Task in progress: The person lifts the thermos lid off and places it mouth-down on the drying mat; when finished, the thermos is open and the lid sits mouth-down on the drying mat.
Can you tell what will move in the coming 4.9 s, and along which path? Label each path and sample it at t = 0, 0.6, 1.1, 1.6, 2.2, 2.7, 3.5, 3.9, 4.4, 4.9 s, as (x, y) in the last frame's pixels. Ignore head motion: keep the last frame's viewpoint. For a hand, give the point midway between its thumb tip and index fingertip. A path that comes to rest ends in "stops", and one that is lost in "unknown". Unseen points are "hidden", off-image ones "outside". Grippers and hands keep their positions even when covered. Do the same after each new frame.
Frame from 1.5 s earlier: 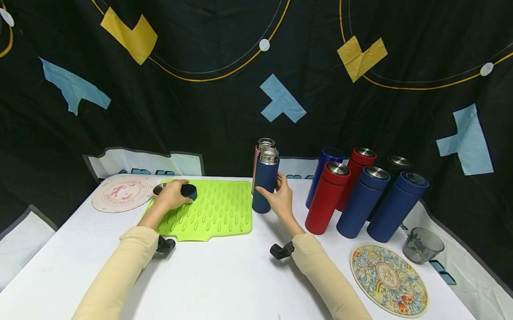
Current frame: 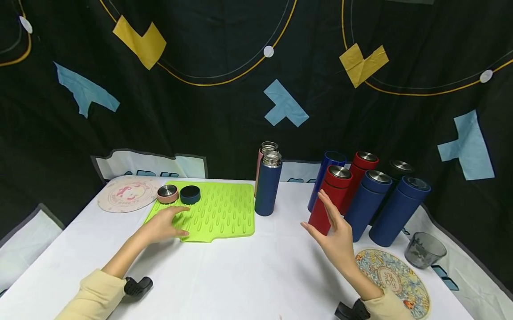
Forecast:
red thermos body: (328, 204) (328, 204) (328, 204) (328, 206) (325, 211) (311, 218) (276, 205) (272, 204) (274, 212) (274, 211)
red thermos lid: (338, 176) (338, 176) (338, 176) (339, 175) (330, 180) (309, 181) (255, 183) (243, 189) (240, 203) (239, 201)
right hand: (305, 208) (334, 197) (327, 196) (324, 197) (318, 201) (304, 205) (265, 203) (257, 206) (260, 212) (259, 211)

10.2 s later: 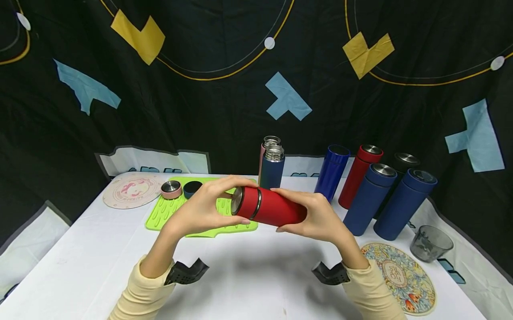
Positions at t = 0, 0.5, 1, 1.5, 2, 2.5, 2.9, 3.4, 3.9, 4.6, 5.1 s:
red thermos body: (281, 209) (282, 206) (282, 209) (282, 205) (282, 208) (283, 200) (288, 199) (284, 199) (278, 194) stops
red thermos lid: (245, 202) (245, 196) (246, 202) (246, 197) (247, 200) (235, 186) (227, 180) (222, 176) (220, 175) (218, 184) (219, 187)
left hand: (246, 203) (245, 198) (246, 203) (245, 198) (244, 201) (234, 188) (225, 180) (219, 176) (218, 175) (215, 184) (217, 186)
right hand: (269, 211) (269, 208) (270, 210) (270, 208) (270, 209) (274, 202) (278, 193) (277, 189) (274, 186) stops

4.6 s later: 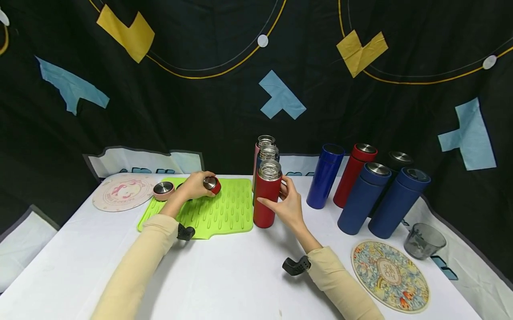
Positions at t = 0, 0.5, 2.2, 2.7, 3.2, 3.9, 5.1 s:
glossy blue thermos body: (323, 180) (323, 180) (323, 180) (322, 180) (319, 184) (309, 194) (274, 226)
glossy blue thermos lid: (332, 152) (332, 152) (332, 152) (332, 154) (325, 158) (314, 156) (238, 216)
left hand: (209, 184) (211, 186) (185, 219) (186, 227) (189, 220) (220, 203) (238, 214)
right hand: (262, 186) (265, 186) (322, 171) (319, 171) (313, 176) (304, 181) (258, 222)

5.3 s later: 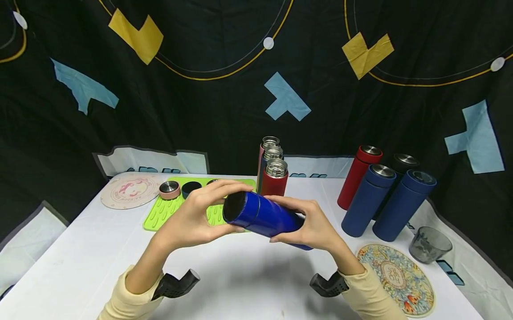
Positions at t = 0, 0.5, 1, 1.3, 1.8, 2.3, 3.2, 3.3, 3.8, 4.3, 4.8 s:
glossy blue thermos body: (279, 221) (277, 212) (282, 221) (282, 220) (278, 212) (283, 221) (281, 210) (280, 212) stops
left hand: (240, 210) (241, 197) (246, 213) (245, 218) (242, 203) (244, 214) (241, 202) (243, 206) (245, 212) (242, 207) (241, 208)

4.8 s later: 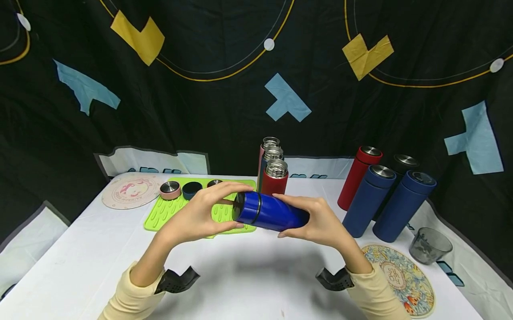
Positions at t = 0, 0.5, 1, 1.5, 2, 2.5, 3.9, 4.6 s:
glossy blue thermos body: (283, 214) (282, 209) (283, 216) (280, 206) (299, 198) (312, 180) (293, 170) (292, 170)
glossy blue thermos lid: (246, 207) (244, 202) (244, 208) (238, 196) (228, 185) (232, 181) (243, 188) (242, 189)
left hand: (241, 208) (239, 200) (242, 210) (236, 196) (226, 185) (228, 181) (241, 187) (237, 186)
right hand: (271, 216) (270, 212) (270, 216) (273, 209) (290, 193) (308, 174) (288, 163) (292, 170)

